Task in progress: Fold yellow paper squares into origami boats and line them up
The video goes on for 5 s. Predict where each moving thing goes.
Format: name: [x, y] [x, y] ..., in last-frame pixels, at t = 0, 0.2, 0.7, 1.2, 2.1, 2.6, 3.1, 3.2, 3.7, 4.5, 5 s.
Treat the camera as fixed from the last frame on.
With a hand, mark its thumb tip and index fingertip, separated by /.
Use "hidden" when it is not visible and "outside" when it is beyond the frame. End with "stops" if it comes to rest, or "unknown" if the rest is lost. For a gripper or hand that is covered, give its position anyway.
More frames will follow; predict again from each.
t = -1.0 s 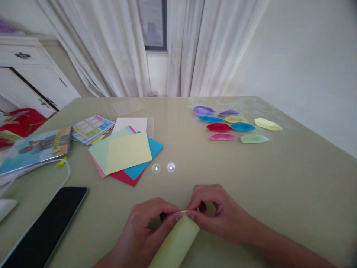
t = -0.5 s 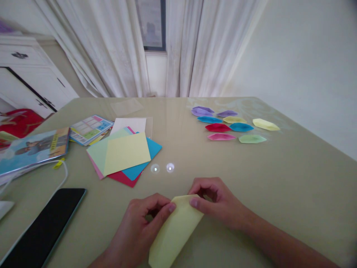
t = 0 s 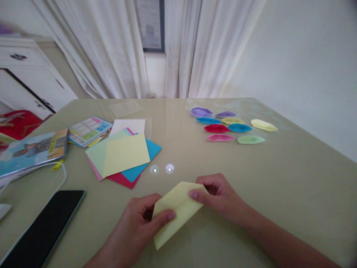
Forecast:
folded yellow paper: [178, 208] [179, 197] [178, 191] stops
left hand: [176, 210]/[170, 219] [176, 212]/[175, 209] [169, 203]/[170, 192] [162, 207]/[173, 204] [153, 219]/[180, 212] [151, 226]/[179, 220] [162, 225]/[178, 219] [162, 224]/[177, 219] [149, 228]/[178, 220] [142, 223]/[179, 215] [151, 225]/[179, 219]
right hand: [190, 193]/[198, 203] [192, 185]/[198, 196] [192, 182]/[191, 182] [193, 176]/[191, 171] [184, 212]/[187, 214] [184, 207]/[183, 211] [182, 205]/[185, 207] [183, 206]/[186, 207] stops

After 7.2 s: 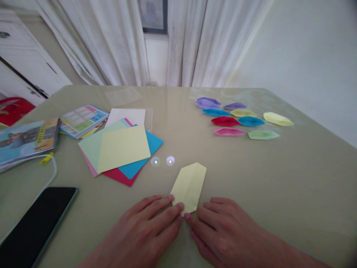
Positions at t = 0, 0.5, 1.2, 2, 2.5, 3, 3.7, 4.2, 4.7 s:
folded yellow paper: [189, 188] [188, 188] [188, 188] [185, 187] [184, 186] [185, 187] [180, 212] [175, 192] [174, 191]
left hand: [172, 240]/[184, 223] [168, 230]/[187, 218] [169, 234]/[183, 220] [162, 226]/[184, 219] [163, 228]/[183, 222] [163, 227]/[186, 220] [162, 212]/[171, 206] [177, 224]/[183, 210] [179, 217]/[179, 217]
right hand: [193, 227]/[190, 228] [194, 222]/[190, 219] [192, 215]/[194, 214] [190, 207]/[188, 205] [189, 205]/[188, 205] [189, 207]/[191, 202] [200, 191]/[193, 191] [191, 214]/[185, 210] [189, 218]/[190, 216]

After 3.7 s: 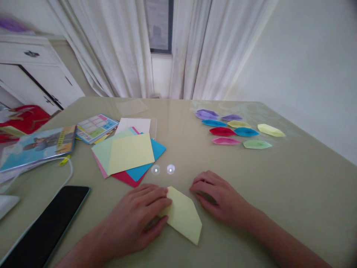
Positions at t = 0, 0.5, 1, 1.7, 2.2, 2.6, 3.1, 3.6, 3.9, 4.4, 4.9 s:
folded yellow paper: [180, 213] [176, 194] [175, 194] [176, 195] [176, 195] [176, 195] [176, 195] stops
left hand: [164, 213]/[173, 207] [177, 223]/[183, 211] [179, 218]/[179, 218] [174, 212]/[177, 218] [174, 210]/[175, 213] [174, 209]/[176, 213] [174, 215]/[179, 214] [174, 226]/[179, 213] [176, 224]/[180, 212] [174, 225]/[179, 213] [173, 226]/[179, 214]
right hand: [199, 195]/[192, 195] [190, 216]/[184, 212] [188, 219]/[189, 217] [189, 230]/[187, 227] [189, 232]/[187, 230] [190, 235]/[188, 230] [189, 232]/[188, 228] [189, 233]/[190, 229] [189, 232]/[191, 228] [192, 235]/[192, 230] [191, 234]/[183, 223]

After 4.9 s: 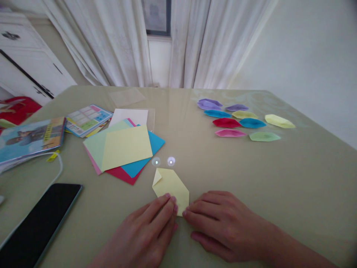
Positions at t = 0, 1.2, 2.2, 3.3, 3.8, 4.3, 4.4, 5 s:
folded yellow paper: [173, 191] [173, 191] [171, 197] [178, 195] [181, 210] stops
right hand: [192, 233]/[185, 221] [193, 237]/[190, 228] [192, 232]/[195, 231] [183, 182]/[181, 180] [177, 199]/[169, 181] [179, 196]/[171, 182] [180, 195]/[172, 182] [179, 199]/[172, 189]

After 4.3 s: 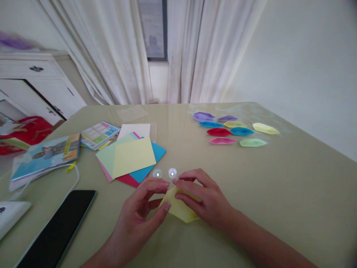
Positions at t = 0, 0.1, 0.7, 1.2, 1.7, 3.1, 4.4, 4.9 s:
folded yellow paper: [181, 205] [181, 205] [180, 207] [180, 211] [179, 214] [190, 225] [184, 226] [183, 229]
left hand: [167, 201]/[167, 188] [167, 199]/[167, 188] [164, 197]/[165, 189] [164, 195]/[165, 189] [164, 197]/[166, 190] [177, 214]/[172, 206] [174, 207]/[178, 210] [174, 204]/[174, 196]
right hand: [180, 194]/[172, 183] [180, 194]/[173, 183] [179, 197]/[173, 188] [181, 199]/[173, 193] [180, 202]/[175, 200] [182, 219]/[184, 216] [179, 200]/[178, 192] [178, 202]/[179, 199]

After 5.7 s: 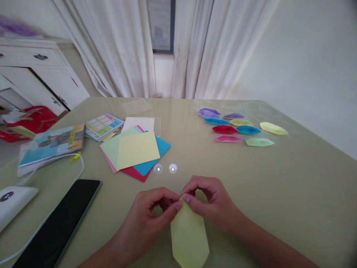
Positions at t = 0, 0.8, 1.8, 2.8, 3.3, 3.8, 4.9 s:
folded yellow paper: [189, 234] [187, 231] [181, 188] [189, 203] [180, 204] [186, 228] [187, 224]
left hand: [181, 203]/[181, 206] [183, 202]/[183, 205] [168, 188]/[164, 166] [165, 186]/[169, 189] [164, 181]/[165, 183] [173, 208]/[177, 177] [181, 242]/[174, 220]
right hand: [183, 197]/[183, 201] [187, 191]/[187, 195] [185, 184]/[185, 186] [196, 187]/[188, 184] [195, 189]/[192, 194] [192, 214]/[195, 214] [190, 197]/[193, 200]

